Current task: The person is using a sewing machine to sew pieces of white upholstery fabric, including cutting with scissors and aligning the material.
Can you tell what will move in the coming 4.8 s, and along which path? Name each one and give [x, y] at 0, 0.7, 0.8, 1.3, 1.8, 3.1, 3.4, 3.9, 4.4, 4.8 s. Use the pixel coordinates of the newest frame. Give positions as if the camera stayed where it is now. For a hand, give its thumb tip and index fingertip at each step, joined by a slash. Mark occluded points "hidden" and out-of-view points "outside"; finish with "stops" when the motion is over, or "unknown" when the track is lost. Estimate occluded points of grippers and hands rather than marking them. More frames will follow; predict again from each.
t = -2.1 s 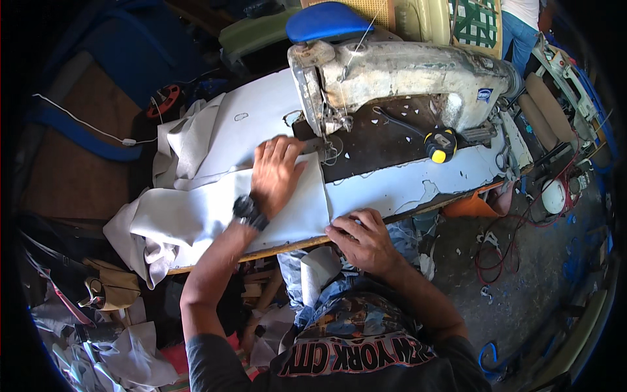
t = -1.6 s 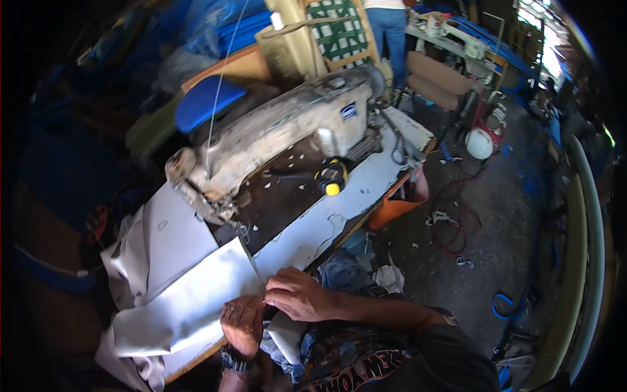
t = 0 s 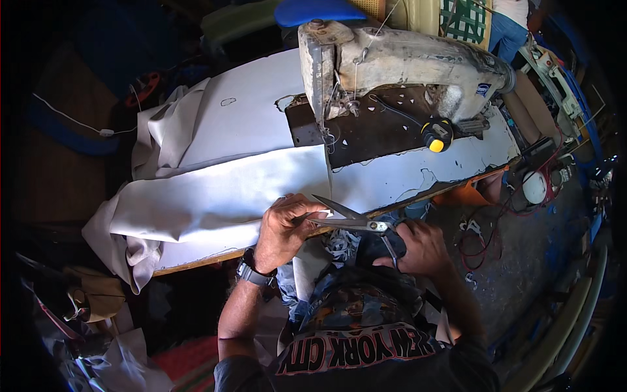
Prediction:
large white upholstery fabric panel: [216, 201] [216, 201] [219, 200] [207, 200] [208, 208] [222, 188] [225, 194] stops
large metal scissors: [370, 225] [363, 222] [364, 222] [501, 161] [492, 133] [494, 146] stops
small white fabric piece with rounded corners: [310, 269] [310, 269] [310, 269] [310, 269] [310, 269] [310, 269] [310, 269] [310, 269] [310, 259] [360, 256]
left hand: [316, 224]/[323, 211] [322, 223]/[322, 212] [321, 225]/[323, 213] [271, 183]/[276, 168] [238, 159]/[232, 157] [223, 134]/[218, 126] [232, 169]/[206, 147] [228, 158]/[216, 130] [314, 264]/[290, 243] [324, 266]/[322, 257]
right hand: [375, 265]/[401, 232] [369, 254]/[392, 231] [371, 256]/[392, 231] [485, 185]/[487, 192] [488, 147]/[496, 149] [317, 242]/[315, 234] [331, 254]/[327, 247] [338, 258]/[337, 253] [320, 254]/[322, 249] [395, 231]/[397, 230]

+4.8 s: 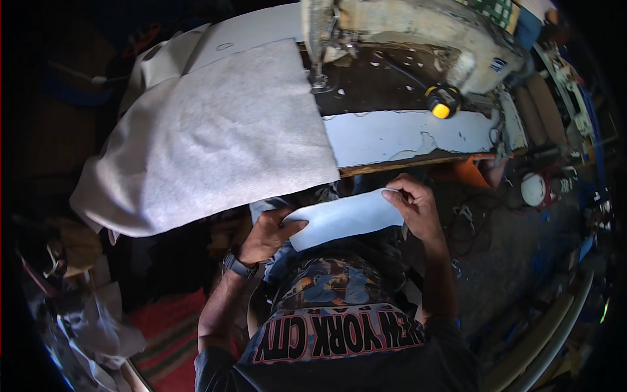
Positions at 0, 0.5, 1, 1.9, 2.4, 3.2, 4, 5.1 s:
small white fabric piece with rounded corners: [343, 218] [389, 209] [397, 202] [405, 211] [384, 217] [377, 223] [378, 218] [376, 213]
left hand: [303, 224]/[302, 216] [373, 216]/[365, 214] [357, 220]/[357, 215] [379, 201]/[380, 196] [375, 214]/[379, 213] [374, 218]/[374, 216] [364, 212]/[362, 210] [364, 207]/[356, 212]
right hand: [384, 195]/[386, 194] [400, 223]/[394, 211] [404, 216]/[414, 194] [419, 263]/[415, 244] [390, 221]/[395, 215] [386, 223]/[392, 222] [396, 210]/[405, 202] [395, 208]/[400, 202]

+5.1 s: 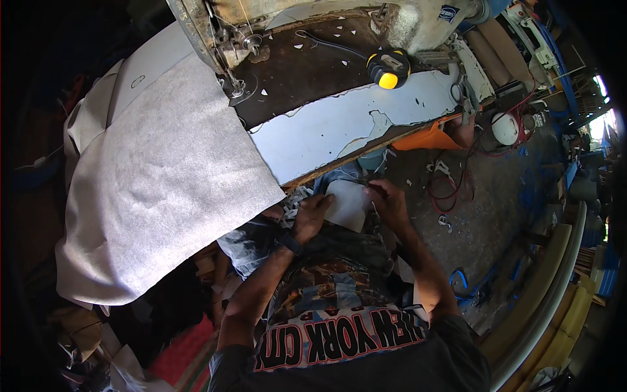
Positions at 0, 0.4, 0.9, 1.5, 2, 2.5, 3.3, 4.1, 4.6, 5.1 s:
large metal scissors: [461, 84] [461, 84] [461, 84] [461, 84] [461, 84] [461, 84] [466, 79] [407, 220] [401, 223] [459, 181]
small white fabric piece with rounded corners: [347, 204] [338, 206] [339, 202] [341, 201] [342, 216] [343, 234] [330, 233] [345, 239] [338, 242] [311, 258]
left hand: [333, 199]/[326, 205] [321, 205]/[317, 206] [322, 195]/[318, 203] [322, 194]/[317, 199] [346, 219]/[356, 208] [347, 213]/[347, 212] [341, 211]/[340, 206] [355, 221]/[365, 205] [338, 220]/[363, 210] [317, 228]/[330, 217]
right hand: [366, 192]/[370, 184] [359, 193]/[360, 196] [362, 190]/[358, 198] [368, 191]/[365, 193] [358, 225]/[358, 220] [359, 205]/[366, 202] [446, 103]/[449, 99] [400, 261]/[426, 230] [398, 262]/[422, 232] [421, 212]/[439, 209]

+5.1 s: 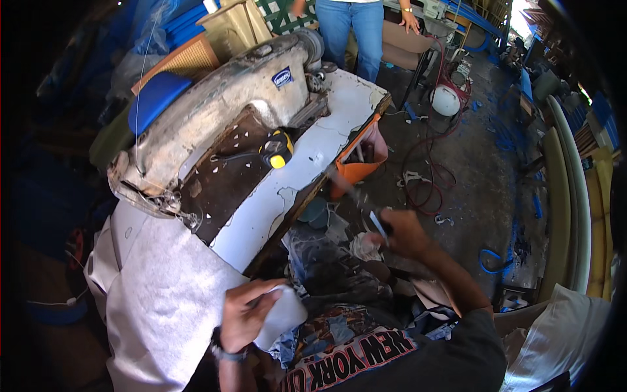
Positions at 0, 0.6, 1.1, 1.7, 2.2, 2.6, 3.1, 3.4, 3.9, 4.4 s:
large white upholstery fabric panel: [162, 299] [162, 299] [162, 299] [162, 299] [152, 329] [152, 332] [151, 333] [151, 333] [150, 340] [153, 338]
large metal scissors: [362, 204] [348, 106] [325, 122] stops
small white fabric piece with rounded corners: [281, 316] [181, 238] [183, 255] [190, 282] [199, 284] [202, 294] [200, 295] [201, 292] [198, 302] [205, 298]
left hand: [277, 294]/[281, 283] [169, 238]/[164, 223] [161, 260]/[155, 253] [169, 275]/[161, 270] [167, 256]/[163, 254] [173, 265]/[168, 264] [173, 263]/[167, 260] [175, 261]/[170, 260] [170, 273]/[164, 273] [173, 271]/[167, 272]
right hand: [365, 241]/[383, 228] [342, 120]/[359, 117] [279, 197]/[280, 194] [220, 292]/[191, 272] [245, 303]/[233, 301] [244, 321]/[232, 315] [242, 324]/[230, 318] [243, 322]/[232, 317] [241, 331]/[228, 323] [206, 286]/[197, 280]

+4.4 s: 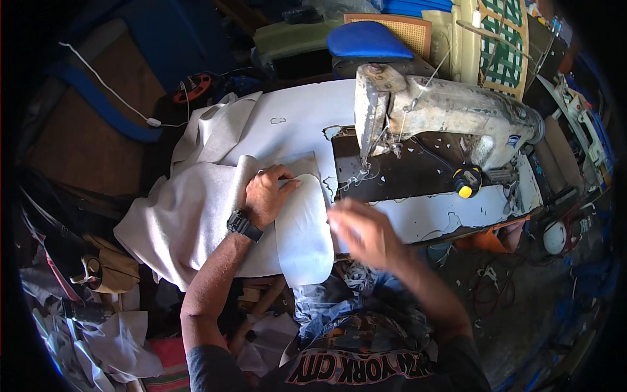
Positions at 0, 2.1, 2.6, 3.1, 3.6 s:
large white upholstery fabric panel: [214, 218] [226, 217] [231, 212] [240, 209] [249, 208]
small white fabric piece with rounded corners: [304, 229] [279, 198] [277, 184] [280, 185] [337, 187]
left hand: [297, 183]/[288, 179] [292, 161]/[284, 157] [302, 153]/[297, 148] [308, 158]/[310, 155] [332, 199]/[342, 184]
right hand: [337, 227]/[332, 216] [324, 192]/[309, 179] [316, 198]/[300, 180] [310, 198]/[300, 182] [334, 243]/[334, 222]

